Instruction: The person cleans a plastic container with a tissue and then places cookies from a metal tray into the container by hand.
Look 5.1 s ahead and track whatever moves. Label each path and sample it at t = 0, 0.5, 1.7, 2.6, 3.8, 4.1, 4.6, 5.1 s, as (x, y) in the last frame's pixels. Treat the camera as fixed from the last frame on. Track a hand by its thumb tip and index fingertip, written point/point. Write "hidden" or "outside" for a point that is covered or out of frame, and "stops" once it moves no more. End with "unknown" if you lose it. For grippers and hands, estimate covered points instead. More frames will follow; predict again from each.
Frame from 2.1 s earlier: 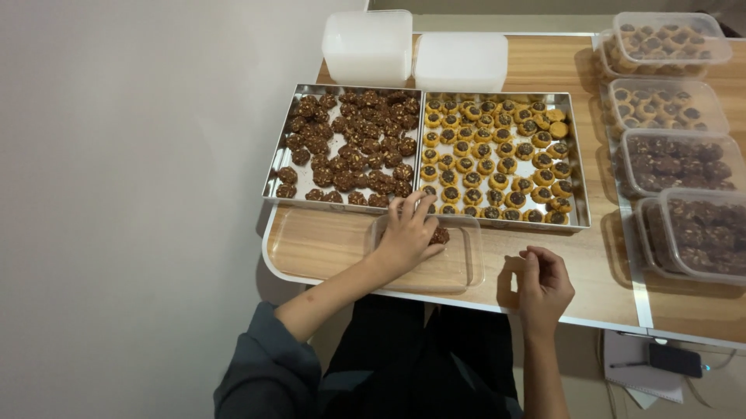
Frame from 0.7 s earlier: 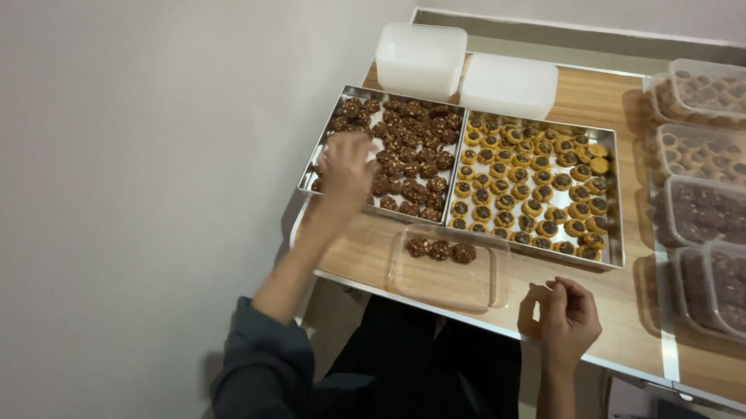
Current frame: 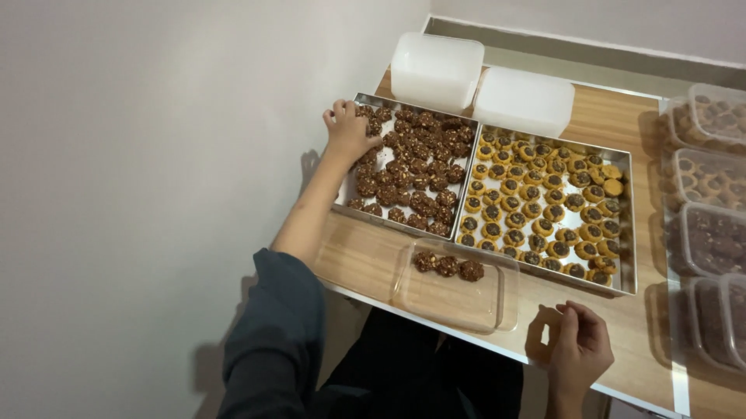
chocolate nut cookie: hidden (373, 139) (448, 183) (497, 276) stops
left hand: (383, 141)/(364, 141) (383, 150)/(365, 144) (452, 197)/(451, 164) (491, 289)/(494, 265) (484, 287)/(486, 262) (478, 286)/(487, 258) (482, 285)/(497, 260) (484, 285)/(492, 262)

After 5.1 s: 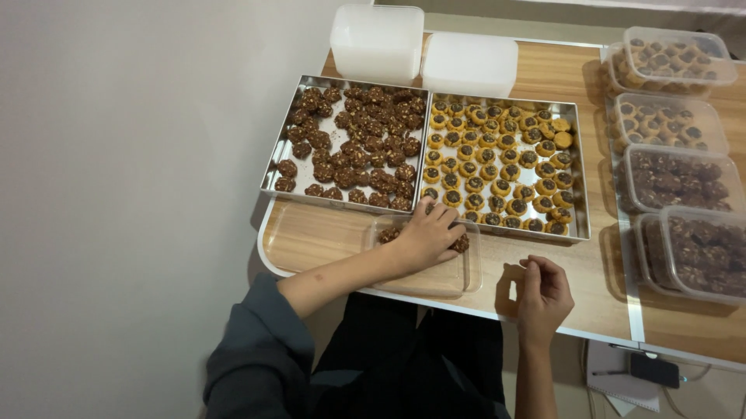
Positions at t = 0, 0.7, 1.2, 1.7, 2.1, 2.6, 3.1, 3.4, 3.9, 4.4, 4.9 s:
left hand: (454, 254)/(459, 230) (459, 256)/(457, 231) (437, 254)/(440, 229) (425, 239)/(428, 226) (415, 256)/(408, 232) (396, 255)/(390, 228) (396, 255)/(393, 229) (397, 255)/(392, 234) (369, 223)/(362, 213) (320, 136)/(320, 121) (344, 133)/(345, 109)

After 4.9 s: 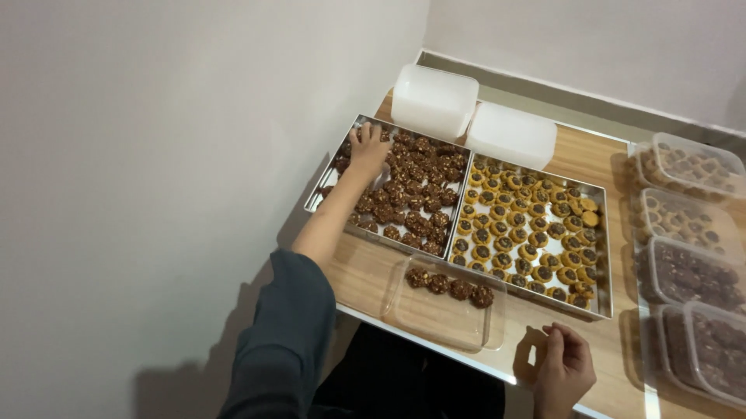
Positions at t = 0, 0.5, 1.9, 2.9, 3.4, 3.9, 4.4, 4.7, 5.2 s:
chocolate nut cookie: hidden (385, 142) (418, 299) (415, 300) (413, 298) stops
left hand: (385, 170)/(390, 150) (382, 165)/(396, 135) (406, 309)/(421, 291) (414, 312)/(395, 300) (390, 302)/(396, 299) (408, 314)/(398, 297) (406, 304)/(403, 289) (404, 304)/(400, 292) (340, 242)/(334, 237)

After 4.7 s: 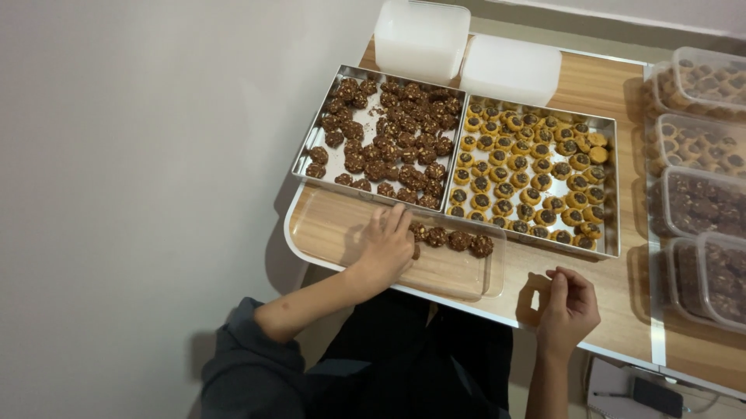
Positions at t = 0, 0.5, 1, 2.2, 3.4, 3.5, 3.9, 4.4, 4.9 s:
chocolate nut cookie: hidden hidden hidden (390, 107) (457, 235) (438, 244) (430, 254) stops
left hand: (406, 258)/(401, 247) (331, 202)/(325, 197) (315, 197)/(318, 180) stops
right hand: (564, 275)/(559, 271) (566, 273)/(567, 269) (464, 181)/(464, 172) (384, 113)/(405, 114) (454, 245)/(452, 220) (447, 261)/(443, 235) (435, 270)/(430, 251) (431, 269)/(428, 250) (438, 267)/(444, 255)

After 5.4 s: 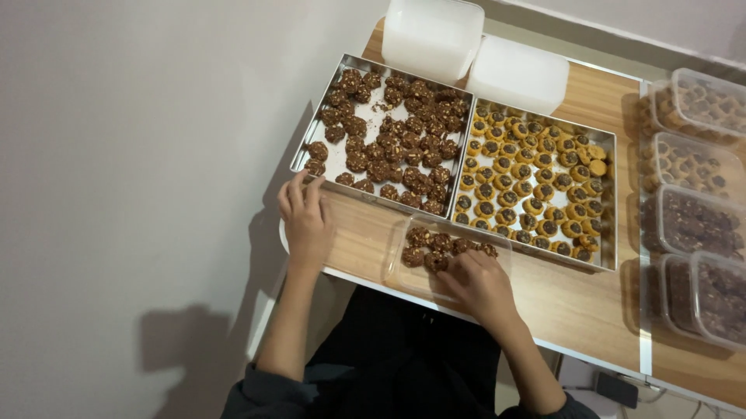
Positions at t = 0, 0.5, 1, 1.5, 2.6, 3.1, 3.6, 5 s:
chocolate nut cookie: hidden hidden hidden hidden hidden (436, 92) (418, 87) (466, 271)
right hand: (442, 275)/(454, 272) (441, 277)/(453, 274) (441, 277)/(452, 273) (457, 278)/(462, 267) (460, 97)/(460, 94) (434, 95)/(436, 89) (413, 95)/(426, 85) (473, 286)/(467, 269)

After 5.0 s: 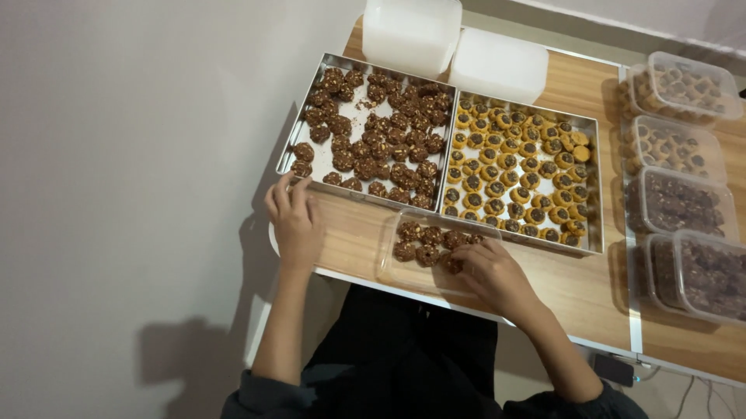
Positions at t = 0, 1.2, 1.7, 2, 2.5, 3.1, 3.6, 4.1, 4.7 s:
left hand: (309, 199)/(311, 182) (308, 201)/(311, 182) (308, 200)/(310, 182) (308, 200)/(310, 182) (308, 200)/(310, 183) (307, 200)/(310, 183) (371, 247)/(357, 243) (448, 312)/(429, 271) (438, 293)/(427, 268)
right hand: (461, 277)/(454, 260) (448, 272)/(459, 258) (448, 270)/(461, 257) (448, 269)/(462, 258) (450, 272)/(464, 261) (450, 270)/(462, 260) (474, 301)/(494, 271) (445, 302)/(466, 272) (475, 267)/(486, 257)

